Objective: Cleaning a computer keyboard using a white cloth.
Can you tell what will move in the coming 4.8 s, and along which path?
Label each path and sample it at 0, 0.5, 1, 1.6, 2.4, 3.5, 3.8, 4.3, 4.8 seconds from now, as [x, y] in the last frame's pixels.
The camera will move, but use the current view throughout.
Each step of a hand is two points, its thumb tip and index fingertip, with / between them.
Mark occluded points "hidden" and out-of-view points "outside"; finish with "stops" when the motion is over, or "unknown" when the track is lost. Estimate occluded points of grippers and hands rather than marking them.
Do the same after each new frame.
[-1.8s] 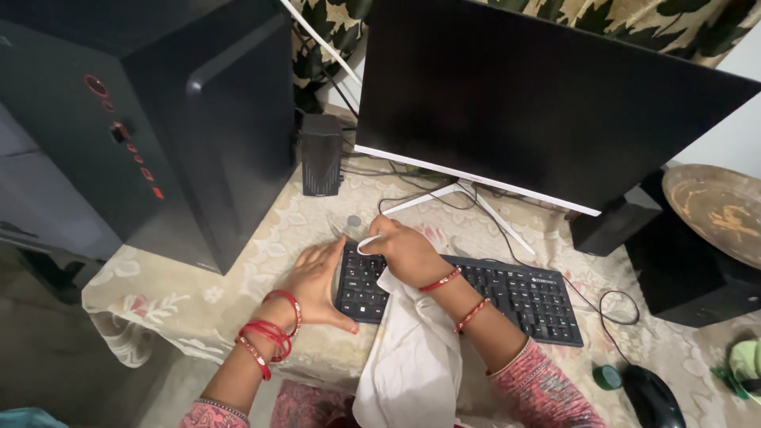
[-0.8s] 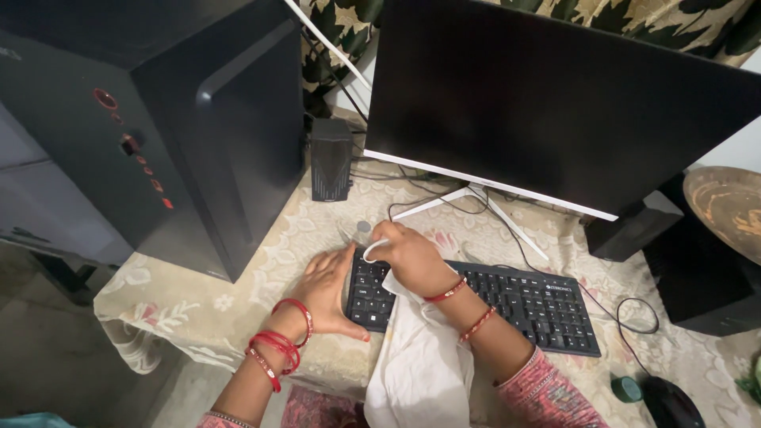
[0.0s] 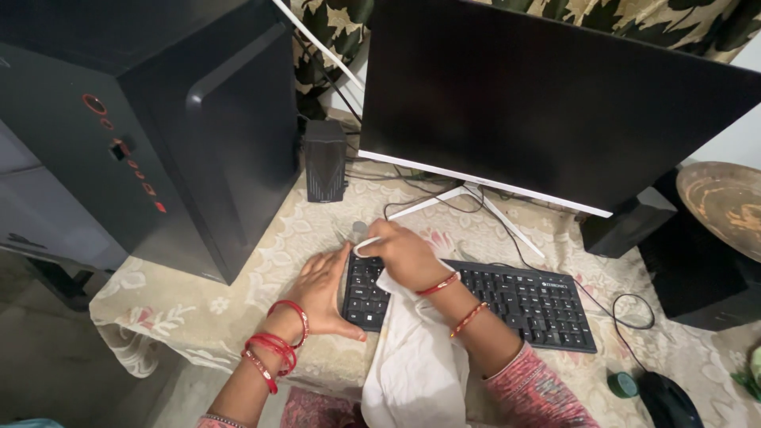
white cloth: [415, 359] [421, 359] [426, 360] [427, 363] [435, 352] [477, 352] [456, 358] [496, 349] [527, 353]
black computer keyboard: [470, 300] [468, 300] [471, 301] [468, 301] [472, 302] [461, 303] [460, 306] [454, 309] [450, 309]
right hand: [386, 257]/[360, 254] [410, 262]/[387, 259] [421, 259]/[401, 259] [425, 263]/[404, 263] [438, 262]/[412, 262] [533, 280]/[508, 276] [465, 270]/[442, 266] [552, 282]/[533, 280] [587, 299]/[559, 283]

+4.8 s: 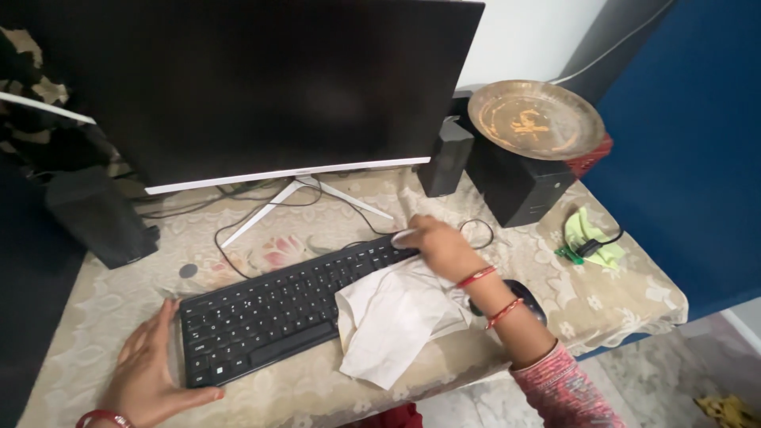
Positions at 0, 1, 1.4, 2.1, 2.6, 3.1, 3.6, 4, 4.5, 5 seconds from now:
white cloth: [398, 315] [394, 315] [394, 313] [393, 317] [392, 318] [393, 316] [391, 320] [371, 322] [479, 346] [437, 350]
right hand: [429, 244]/[403, 240] [425, 248]/[407, 247] [426, 241]/[410, 242] [416, 255]/[391, 246] [423, 248]/[403, 236] [422, 252]/[403, 245] [412, 243]/[391, 239] [361, 250]/[343, 252] [546, 309]/[531, 289] [407, 263]/[391, 251]

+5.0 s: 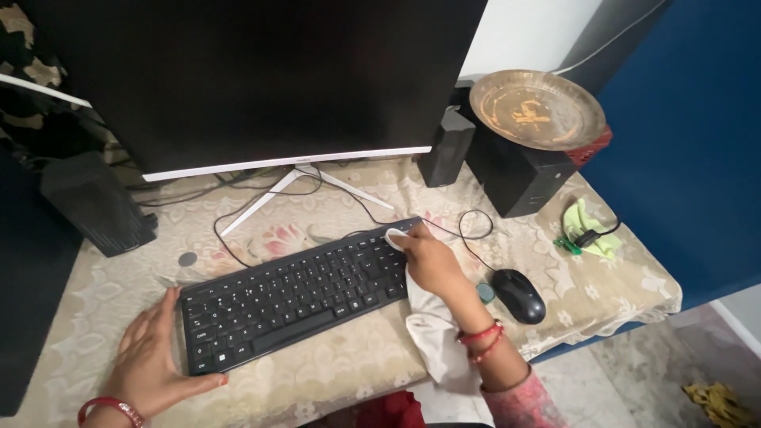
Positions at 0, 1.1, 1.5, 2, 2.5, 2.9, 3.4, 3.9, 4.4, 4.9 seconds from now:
white cloth: [438, 336] [435, 364] [432, 372] [433, 372] [434, 370] [441, 380] [438, 385] [437, 388] [439, 383] [450, 378]
black computer keyboard: [317, 295] [313, 298] [315, 301] [317, 303] [318, 301] [308, 307] [306, 307] [309, 306] [311, 302] [303, 303]
left hand: [225, 378]/[166, 282] [215, 381]/[158, 291] [213, 384]/[157, 293] [213, 384]/[157, 295] [213, 384]/[158, 294] [202, 390]/[147, 298] [200, 389]/[146, 296] [201, 387]/[148, 295] stops
right hand: [409, 251]/[392, 238] [427, 295]/[413, 275] [430, 307]/[413, 279] [431, 303]/[408, 280] [436, 300]/[414, 281] [460, 307]/[449, 282] [431, 314]/[420, 293] [431, 320]/[422, 296] [432, 311]/[422, 291] [464, 300]/[447, 270]

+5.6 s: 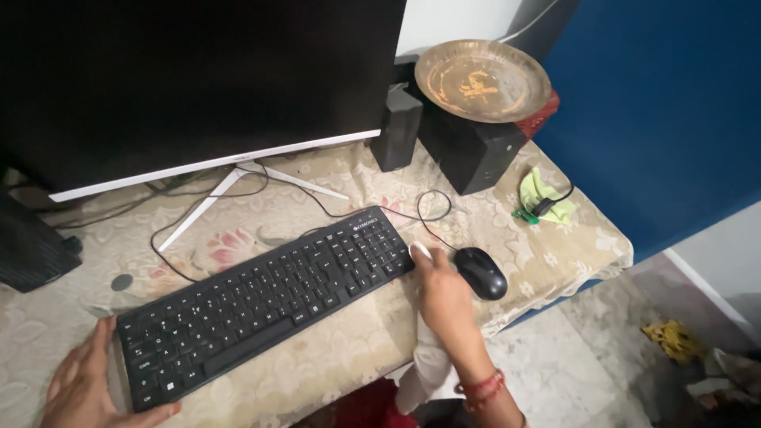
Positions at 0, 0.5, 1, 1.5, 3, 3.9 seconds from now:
white cloth: [423, 360] [419, 361] [419, 364] [420, 355] [428, 368] [411, 391]
black computer keyboard: [272, 304] [249, 304] [244, 305] [250, 303] [246, 313] [252, 305]
small round green cap: hidden [436, 267] [412, 246] [391, 232] [386, 222] [386, 222]
left hand: [166, 406]/[90, 322] [144, 381]/[54, 335] [137, 389]/[58, 339] [141, 388]/[51, 342] [139, 384]/[65, 339] [146, 386]/[55, 337]
right hand: [427, 284]/[412, 251] [415, 288]/[394, 258] [407, 292]/[382, 258] [409, 272]/[383, 241] [436, 333]/[418, 319] [412, 323]/[394, 296]

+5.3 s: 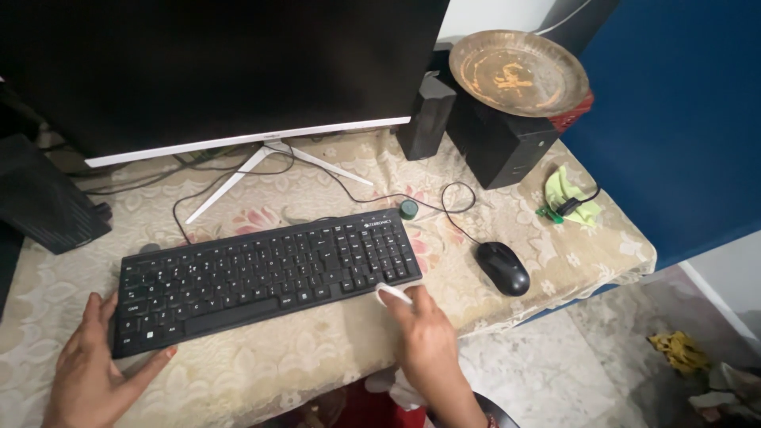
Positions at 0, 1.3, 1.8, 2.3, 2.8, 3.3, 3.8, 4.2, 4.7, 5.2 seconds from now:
white cloth: [401, 383] [377, 380] [375, 383] [375, 383] [382, 374] [380, 375] [395, 357] [385, 367] [354, 378] [334, 382]
black computer keyboard: [274, 278] [278, 277] [277, 276] [277, 275] [277, 277] [278, 275] [277, 272] [282, 272] [282, 269] [293, 268]
right hand: [404, 325]/[383, 291] [363, 323]/[338, 291] [368, 330]/[342, 298] [360, 328]/[334, 299] [378, 301]/[349, 276] [363, 301]/[333, 277] [312, 306]/[278, 285] [291, 337]/[258, 313] [262, 352]/[227, 335] [195, 367]/[153, 355]

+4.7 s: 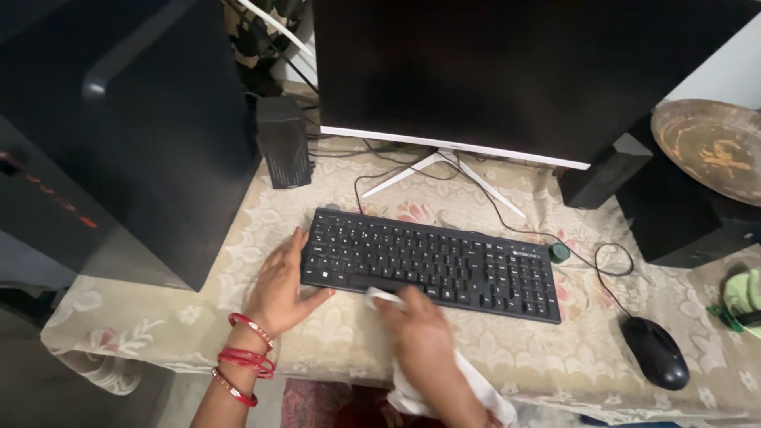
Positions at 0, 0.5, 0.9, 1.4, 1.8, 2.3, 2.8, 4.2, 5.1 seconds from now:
white cloth: [470, 386] [453, 380] [403, 387] [478, 398] [509, 404] [479, 410] [478, 411] [500, 364] [407, 340]
black computer keyboard: [430, 264] [436, 267] [425, 264] [418, 269] [407, 270] [411, 269] [419, 270] [432, 266] [435, 265]
left hand: [330, 293]/[293, 226] [323, 295]/[290, 226] [317, 293]/[284, 224] [315, 289]/[281, 225] [303, 289]/[274, 227] [308, 288]/[277, 225] [315, 289]/[280, 226] [321, 293]/[287, 224] [327, 294]/[282, 222]
right hand: [396, 326]/[375, 299] [346, 313]/[323, 289] [381, 322]/[358, 298] [496, 345]/[477, 315] [551, 355]/[534, 327] [497, 348]/[482, 309] [490, 339]/[476, 303] [419, 285]/[405, 261] [336, 245]/[318, 232]

